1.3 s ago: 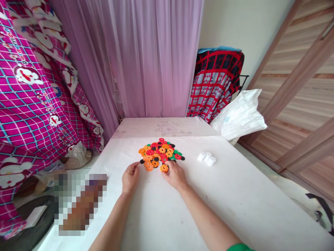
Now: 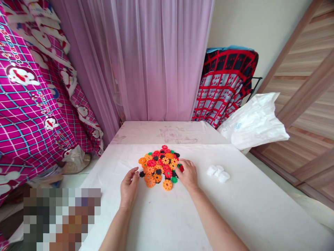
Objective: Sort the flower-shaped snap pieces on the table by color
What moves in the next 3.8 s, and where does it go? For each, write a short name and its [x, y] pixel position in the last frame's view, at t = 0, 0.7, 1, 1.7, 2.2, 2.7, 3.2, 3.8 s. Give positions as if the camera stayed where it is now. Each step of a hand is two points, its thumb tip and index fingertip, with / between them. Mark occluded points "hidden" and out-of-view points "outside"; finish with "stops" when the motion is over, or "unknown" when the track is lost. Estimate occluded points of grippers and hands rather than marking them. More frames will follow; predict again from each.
orange flower piece: [174, 162] [174, 166] [174, 166] [175, 166] [170, 181] [169, 184] stops
right hand: [177, 167]/[177, 165] [175, 167]/[175, 164] [175, 167]/[175, 163] [174, 168]/[175, 163] [172, 181]/[172, 174] [169, 188]/[168, 180] [169, 188]/[167, 180] [168, 164]/[168, 161]

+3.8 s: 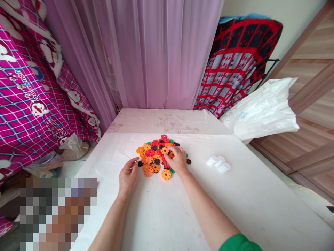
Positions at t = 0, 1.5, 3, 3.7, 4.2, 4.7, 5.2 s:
orange flower piece: [165, 151] [166, 173] [166, 174] hidden hidden hidden hidden
orange flower piece: [173, 155] [173, 155] [175, 154] [167, 174] stops
right hand: [167, 154]/[167, 150] [167, 178]/[166, 170] [174, 156]/[177, 151] [169, 177]/[169, 169] [168, 177]/[167, 170] [171, 170]/[169, 168] [169, 148]/[170, 144]

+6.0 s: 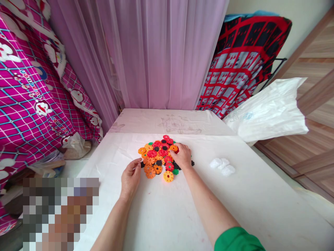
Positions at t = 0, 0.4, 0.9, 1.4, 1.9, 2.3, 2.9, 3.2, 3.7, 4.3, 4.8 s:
orange flower piece: [174, 149] [178, 151] [170, 174] [168, 176] [169, 176] [168, 175] [168, 176] [168, 176] [168, 176] hidden hidden
orange flower piece: hidden hidden hidden [176, 151] [176, 151] [176, 151] [178, 152] [177, 152] [178, 153] [169, 175] [169, 174]
black flower piece: [193, 163] [196, 170] stops
right hand: [172, 150]/[173, 146] [177, 153]/[179, 148] [171, 179]/[170, 170] [171, 181]/[168, 172] [172, 182]/[169, 174] [171, 181]/[169, 174] [175, 154]/[176, 150] [173, 155]/[176, 150] [176, 158]/[178, 152] [171, 180]/[169, 171] [169, 181]/[167, 170]

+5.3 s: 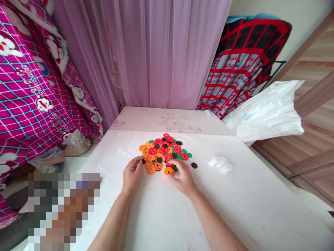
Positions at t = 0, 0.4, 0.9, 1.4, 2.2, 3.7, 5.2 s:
orange flower piece: [170, 149] [170, 149] [173, 146] [171, 167] [169, 171] stops
right hand: [169, 171]/[168, 163] [169, 152]/[168, 148] [172, 149]/[173, 143] [175, 170]/[175, 161] [171, 177]/[169, 165] [177, 152]/[173, 150] [174, 154]/[171, 152]

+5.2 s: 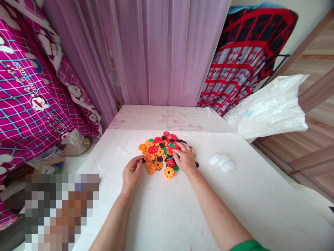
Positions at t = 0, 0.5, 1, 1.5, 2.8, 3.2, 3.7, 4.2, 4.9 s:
orange flower piece: [171, 151] [171, 151] [171, 151] [170, 151] [169, 171] stops
right hand: [174, 153]/[171, 151] [171, 154]/[172, 148] [170, 154]/[171, 149] [168, 153]/[170, 149] [169, 175]/[169, 167] [168, 178]/[163, 165] [168, 177]/[163, 167] [166, 154]/[163, 152] [169, 159]/[167, 149]

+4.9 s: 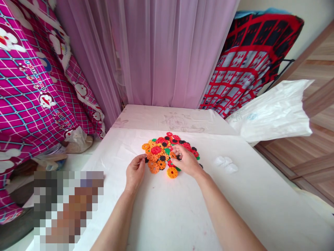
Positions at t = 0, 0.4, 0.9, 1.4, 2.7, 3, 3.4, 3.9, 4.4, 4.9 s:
stack of orange flower pieces: [173, 172] [173, 172] [173, 172] [172, 172] [186, 175] [198, 175] [210, 174] [216, 170] [219, 168] [222, 168]
orange flower piece: [173, 155] [172, 171] [172, 172] hidden hidden hidden hidden hidden hidden hidden
left hand: [144, 158]/[146, 156] [145, 159]/[146, 156] [147, 160]/[148, 156] [167, 177]/[166, 168] [183, 180]/[181, 175] [195, 181]/[191, 176] [206, 179]/[202, 175] [212, 174]/[208, 171] [214, 173]/[210, 169] [217, 172]/[213, 168]
right hand: [172, 159]/[170, 149] [175, 175]/[168, 162] [180, 174]/[175, 164] [174, 178]/[176, 176] [189, 181]/[189, 179] [200, 182]/[198, 178] [211, 180]/[211, 179] [218, 176]/[216, 175] [221, 181]/[216, 180] [223, 177]/[219, 178]

